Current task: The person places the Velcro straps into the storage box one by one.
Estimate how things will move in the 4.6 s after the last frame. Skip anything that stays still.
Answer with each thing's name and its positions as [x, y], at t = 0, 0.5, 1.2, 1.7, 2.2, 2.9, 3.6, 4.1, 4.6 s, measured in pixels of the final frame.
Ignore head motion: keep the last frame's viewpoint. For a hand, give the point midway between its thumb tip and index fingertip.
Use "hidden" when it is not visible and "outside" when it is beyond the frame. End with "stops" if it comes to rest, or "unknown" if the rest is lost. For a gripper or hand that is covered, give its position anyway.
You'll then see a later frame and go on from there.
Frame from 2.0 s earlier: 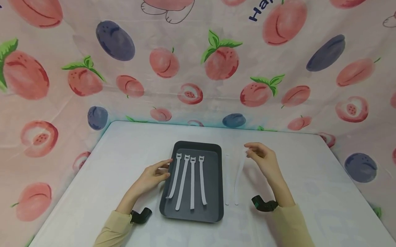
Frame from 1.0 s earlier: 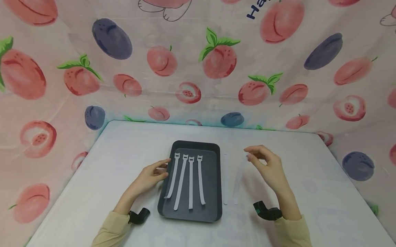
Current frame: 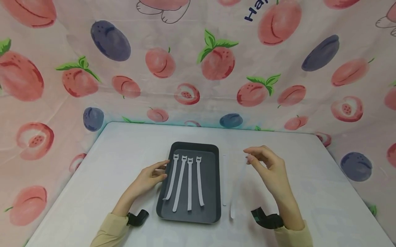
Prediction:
white Velcro strap: [236, 187] [227, 187] [213, 185] [208, 184] stops
right hand: [247, 154] [237, 153] [219, 152] [211, 153] [207, 154] [206, 154] [207, 155] stops

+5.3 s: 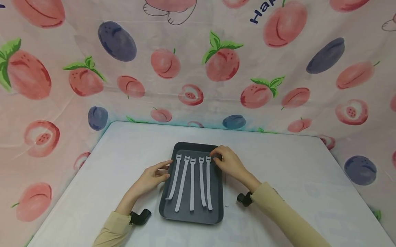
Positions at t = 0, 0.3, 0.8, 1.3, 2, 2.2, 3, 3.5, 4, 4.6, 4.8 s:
right hand: [213, 157] [215, 155] [223, 155] [228, 156] [229, 155] [228, 155] [227, 156] [228, 155] [229, 154] stops

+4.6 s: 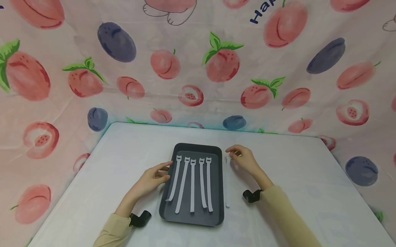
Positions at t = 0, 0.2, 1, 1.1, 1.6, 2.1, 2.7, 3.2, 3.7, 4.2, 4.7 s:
white Velcro strap: [226, 180] [227, 180] [228, 178] [228, 178] [229, 178] [229, 178] [232, 179] [234, 180] [234, 182] [235, 184] [226, 182]
right hand: [229, 152] [230, 152] [235, 152] [235, 152] [236, 153] [236, 152] [238, 152] [239, 152] [241, 152] [246, 152] [235, 151]

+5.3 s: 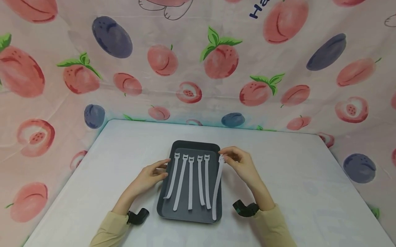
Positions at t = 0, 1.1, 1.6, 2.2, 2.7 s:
right hand: [223, 154] [216, 152] stops

